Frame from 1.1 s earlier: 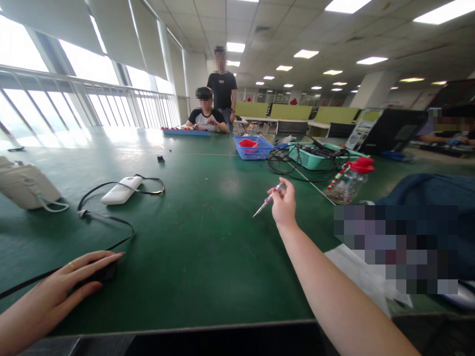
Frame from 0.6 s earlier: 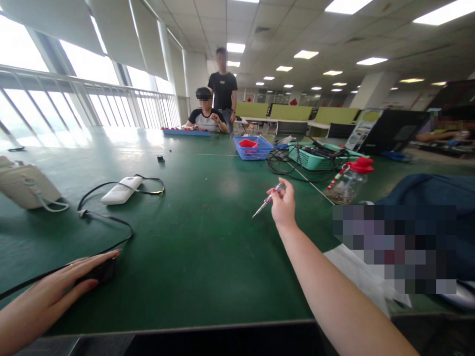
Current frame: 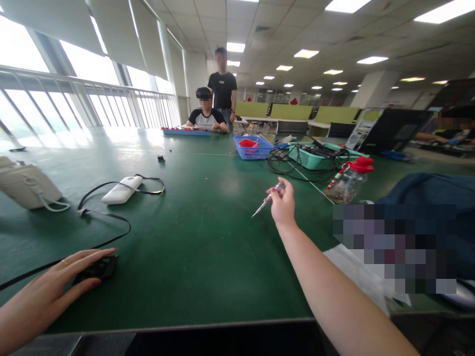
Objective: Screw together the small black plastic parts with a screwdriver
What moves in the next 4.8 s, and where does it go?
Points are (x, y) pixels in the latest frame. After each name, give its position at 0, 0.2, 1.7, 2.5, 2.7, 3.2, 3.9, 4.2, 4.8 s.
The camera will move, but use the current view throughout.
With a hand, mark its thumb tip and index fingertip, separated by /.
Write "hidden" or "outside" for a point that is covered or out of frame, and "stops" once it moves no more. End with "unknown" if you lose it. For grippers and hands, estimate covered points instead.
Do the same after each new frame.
silver screwdriver: (269, 199) (269, 198) (250, 199) (253, 197) (253, 198) stops
black plastic housing: (101, 268) (103, 272) (234, 218) stops
left hand: (96, 273)/(112, 250) (100, 277)/(114, 254) (238, 225)/(239, 211) (237, 224)/(239, 215) (237, 224)/(238, 215) (237, 224)/(238, 215) stops
right hand: (272, 190)/(278, 179) (272, 189)/(278, 179) (252, 196)/(253, 182) (256, 189)/(261, 179) (257, 189)/(262, 181) (256, 191)/(265, 187) (261, 191)/(265, 181) (261, 191)/(266, 182) (257, 191)/(263, 185)

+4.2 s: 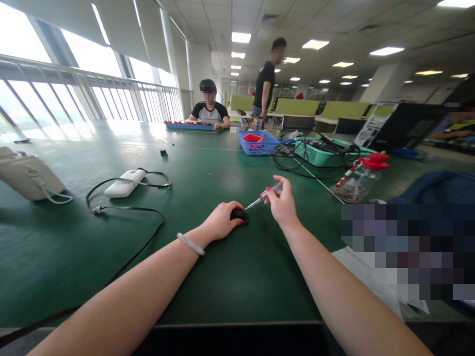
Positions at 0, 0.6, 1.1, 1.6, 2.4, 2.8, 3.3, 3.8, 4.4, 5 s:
silver screwdriver: (263, 198) (262, 197) (263, 197) (261, 198) (258, 206) (255, 206) (246, 220) (249, 218) (263, 199) (260, 202)
right hand: (268, 187)/(273, 178) (264, 188)/(270, 181) (264, 186)/(273, 181) (260, 189)/(270, 188) (253, 196)/(254, 203) (248, 201)/(249, 205) (231, 220)/(237, 221) (234, 218)/(239, 218) (260, 188)/(260, 198) (256, 190)/(255, 203)

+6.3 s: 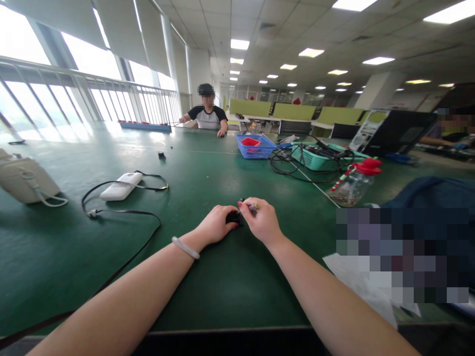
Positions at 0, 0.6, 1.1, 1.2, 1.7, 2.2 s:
silver screwdriver: (250, 209) (252, 203) (260, 197) (259, 197) (256, 205) (266, 199)
left hand: (236, 225)/(239, 213) (227, 210)/(234, 200) (221, 211)/(224, 210) (229, 211)/(228, 207) (234, 221)/(229, 212) (252, 231)/(253, 217)
right hand: (240, 203)/(242, 212) (249, 198)/(248, 206) (258, 191)/(256, 196) (258, 192)/(255, 197) (259, 191)/(254, 203) (271, 185)/(264, 197)

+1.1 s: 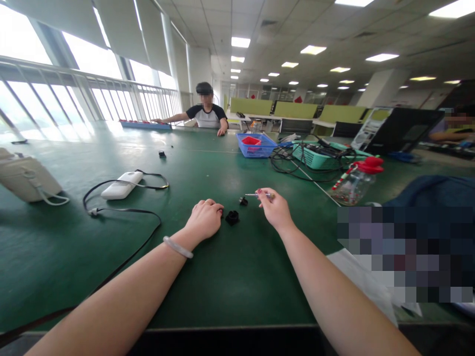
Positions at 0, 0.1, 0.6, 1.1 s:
left hand: (221, 210)/(224, 208) (229, 210)/(228, 206) (233, 220)/(229, 211) (252, 229)/(253, 216)
right hand: (258, 190)/(256, 194) (258, 190)/(255, 196) (259, 190)/(254, 202) (271, 184)/(264, 195)

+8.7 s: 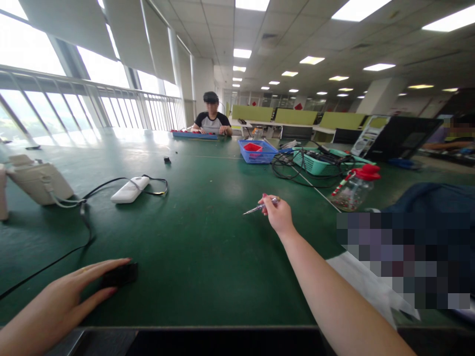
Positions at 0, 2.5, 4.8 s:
black plastic housing: (120, 275) (253, 222) (253, 222)
white power bank with black cable: (131, 190) (122, 204) (116, 205)
left hand: (116, 284)/(129, 260) (145, 182)/(153, 186) (129, 240)/(143, 236)

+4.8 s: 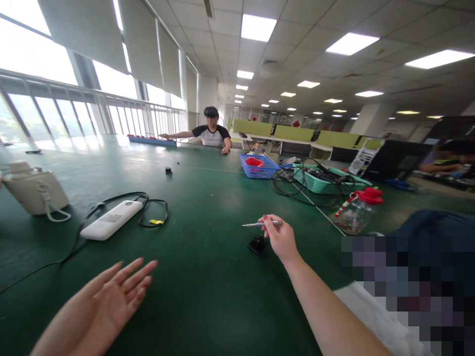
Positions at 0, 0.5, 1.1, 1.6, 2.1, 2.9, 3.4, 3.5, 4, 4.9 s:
silver screwdriver: (262, 224) (282, 225) (268, 235) (264, 238) (263, 241) (257, 252) (260, 242) (261, 241) (261, 239) (265, 237)
black plastic housing: (258, 244) (260, 242) (239, 250) (238, 250) stops
left hand: (125, 262)/(140, 256) (268, 249)/(260, 225) (241, 258)/(246, 242) (242, 257)/(246, 244) (242, 257)/(246, 244) (240, 252)/(247, 245) (238, 250)/(246, 237) stops
right hand: (265, 216)/(259, 224) (285, 209)/(280, 224) (268, 218)/(265, 236) (263, 223)/(262, 241) (260, 229)/(260, 246) (247, 245)/(250, 255) (255, 235)/(254, 247) (257, 233)/(255, 245) (257, 231)/(257, 247) (264, 225)/(261, 245)

